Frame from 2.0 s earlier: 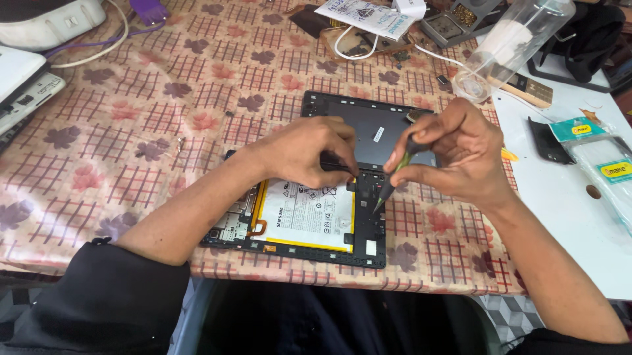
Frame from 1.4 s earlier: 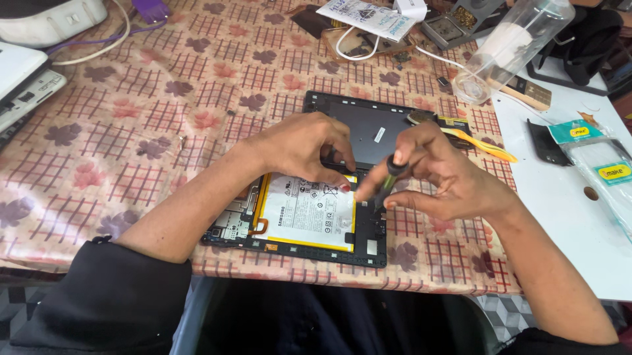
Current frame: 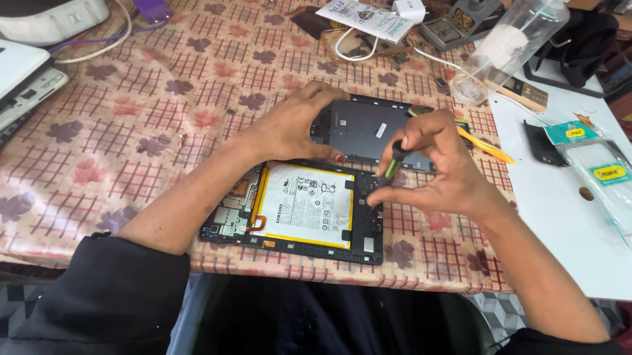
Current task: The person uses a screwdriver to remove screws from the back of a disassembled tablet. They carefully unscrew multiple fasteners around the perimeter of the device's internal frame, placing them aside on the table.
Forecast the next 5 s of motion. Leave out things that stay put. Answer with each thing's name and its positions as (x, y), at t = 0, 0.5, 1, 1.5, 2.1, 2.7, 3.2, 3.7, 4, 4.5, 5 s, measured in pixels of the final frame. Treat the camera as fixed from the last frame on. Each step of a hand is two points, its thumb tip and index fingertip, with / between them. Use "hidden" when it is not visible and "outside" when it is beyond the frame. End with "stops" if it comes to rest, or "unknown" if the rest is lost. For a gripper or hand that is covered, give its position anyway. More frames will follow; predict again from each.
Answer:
black and green precision screwdriver: (389, 173) (385, 149) (413, 100) (412, 102) (411, 101) (400, 136) (391, 151) (373, 167) (373, 165) (373, 167) (375, 170)
left hand: (335, 163)/(343, 96) (339, 163)/(353, 109) (338, 162)/(349, 110) (345, 150)/(348, 132) (343, 165)/(344, 155) (351, 201)/(363, 182) (349, 215)/(361, 201) (351, 201)/(360, 195) stops
right hand: (374, 193)/(406, 138) (385, 154)/(406, 108) (405, 105)/(453, 77) (401, 110)/(443, 77) (400, 109)/(443, 75) (404, 140)/(412, 81) (395, 157)/(399, 98) (375, 175)/(389, 116) (377, 173)/(392, 114) (376, 176)/(391, 117) (373, 181)/(394, 123)

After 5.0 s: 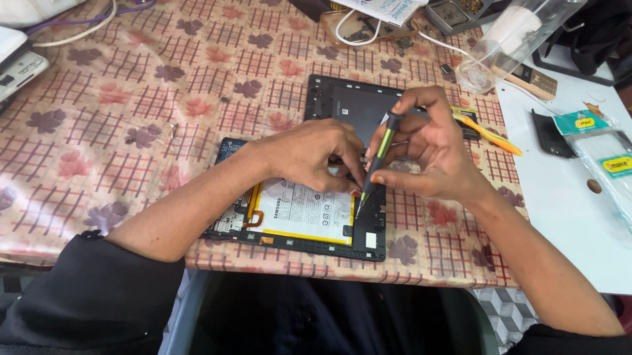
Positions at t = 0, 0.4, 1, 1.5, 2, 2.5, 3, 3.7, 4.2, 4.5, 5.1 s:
black and green precision screwdriver: (377, 164) (383, 194) (377, 182) (380, 191) (381, 184) (379, 182) (372, 201) (377, 179) (382, 185) (383, 177) (402, 118)
left hand: (351, 197)/(362, 190) (352, 195)/(360, 188) (344, 193)/(358, 185) (349, 196)/(360, 185) (348, 197)/(361, 188) (342, 193)/(351, 186) (344, 196)/(356, 185) (348, 198)/(359, 184) (347, 196)/(357, 187) (351, 197)/(362, 188) (352, 152)/(356, 151)
right hand: (376, 175)/(399, 114) (386, 210)/(410, 169) (376, 195)/(399, 156) (391, 205)/(399, 167) (370, 202)/(389, 160) (383, 195)/(409, 160) (379, 214)/(396, 187) (369, 186)/(400, 143) (393, 188)/(408, 153) (383, 188)/(414, 143) (400, 131)/(447, 77)

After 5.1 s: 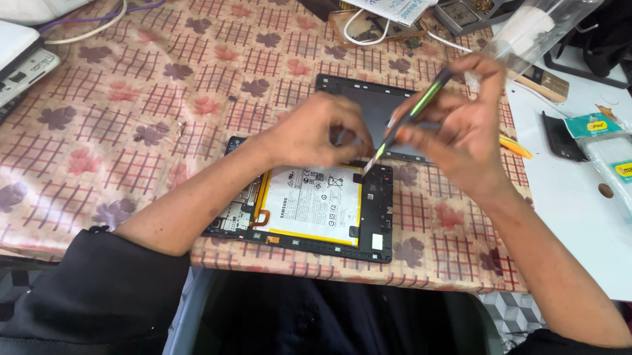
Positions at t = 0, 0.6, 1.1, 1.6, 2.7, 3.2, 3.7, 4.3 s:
black and green precision screwdriver: (407, 118) (409, 103) (408, 103) (408, 104) (401, 143) (400, 143) (400, 142) (410, 148)
left hand: (356, 152)/(360, 151) (348, 130)/(347, 124) (349, 132)/(347, 127) (349, 132)/(348, 127) (354, 196)/(370, 189) stops
right hand: (405, 131)/(452, 77) (400, 113)/(445, 72) (402, 112)/(449, 71) (400, 112)/(447, 69) (405, 158)/(412, 89) (405, 158)/(413, 89) (402, 158)/(411, 89) (400, 172)/(429, 103)

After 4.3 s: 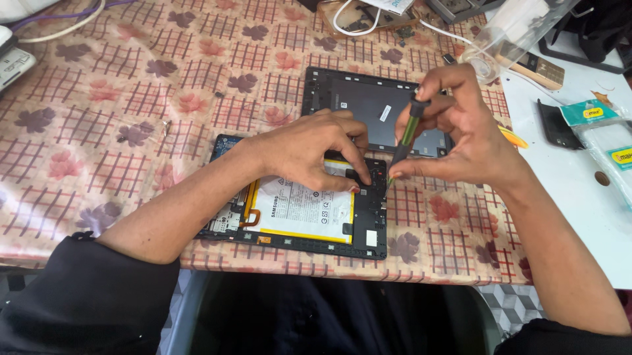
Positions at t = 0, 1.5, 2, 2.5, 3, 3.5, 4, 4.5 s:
black and green precision screwdriver: (405, 144) (405, 152) (401, 168) (410, 151) (404, 162) (401, 154) (400, 150) (434, 73)
left hand: (351, 194)/(364, 186) (350, 195)/(364, 186) (347, 194)/(360, 183) (346, 194)/(361, 185) (345, 193)/(362, 184) (343, 123)/(357, 119) (331, 111)/(339, 105) (332, 113)/(338, 106)
right hand: (395, 168)/(424, 96) (403, 167)/(437, 111) (408, 186)/(428, 145) (399, 173)/(440, 116) (395, 181)/(426, 132) (398, 165)/(425, 122) (396, 164)/(425, 114) (419, 90)/(485, 41)

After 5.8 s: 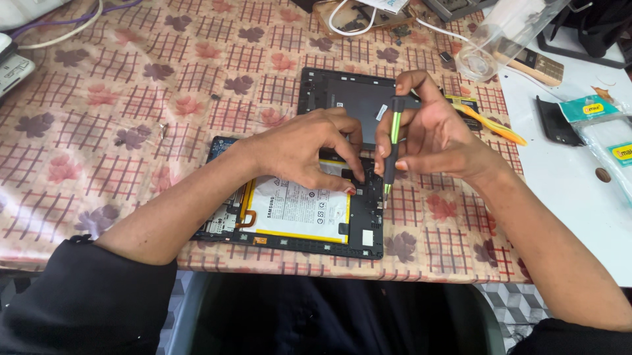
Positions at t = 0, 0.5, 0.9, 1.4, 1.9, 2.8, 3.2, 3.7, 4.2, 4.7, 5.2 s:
black and green precision screwdriver: (392, 148) (390, 149) (389, 149) (389, 148) (364, 187) (358, 188) (359, 185) (365, 194) (370, 211) (371, 220) (363, 207)
left hand: (347, 195)/(357, 182) (347, 195)/(357, 182) (348, 195)/(357, 182) (348, 195)/(356, 182) (337, 194)/(351, 179) (335, 192)/(346, 174) (336, 194)/(344, 179) (341, 196)/(355, 179) (342, 195)/(360, 178) (346, 195)/(357, 179) (230, 101)/(209, 116)
right hand: (400, 165)/(401, 94) (397, 164)/(397, 96) (397, 165)/(396, 97) (397, 163)/(396, 94) (371, 203)/(372, 129) (365, 202)/(364, 131) (367, 198)/(365, 128) (369, 208)/(377, 143) (383, 224)/(388, 177) (362, 245)/(384, 188) (369, 228)/(378, 180)

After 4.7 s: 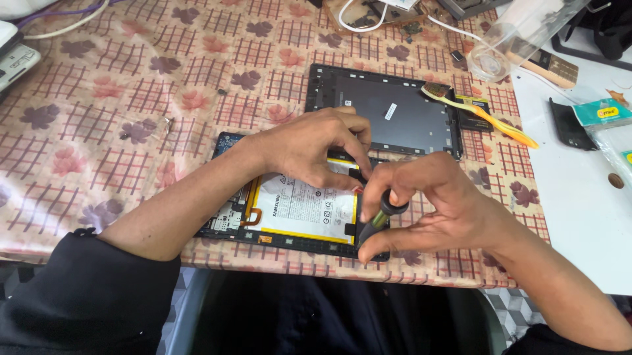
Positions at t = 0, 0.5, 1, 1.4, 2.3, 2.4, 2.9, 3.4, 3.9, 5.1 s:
black and green precision screwdriver: (377, 221) (369, 208) (388, 210) (375, 208) (374, 215) (368, 226) (364, 211) (368, 203) (420, 90) (395, 97)
left hand: (351, 195)/(363, 179) (242, 100)/(221, 115) (254, 176)/(246, 183) (274, 203)/(271, 207) (331, 133)/(350, 135) (345, 17)/(350, 24) (340, 113)/(335, 108) (339, 117)/(330, 114) (318, 109)/(314, 105) (319, 120)/(319, 112)
right hand: (367, 245)/(391, 189) (375, 228)/(385, 180) (393, 223)/(406, 175) (375, 226)/(394, 175) (374, 233)/(395, 187) (381, 239)/(389, 206) (363, 233)/(377, 178) (369, 215)/(386, 155) (415, 104)/(463, 53) (387, 103)/(438, 76)

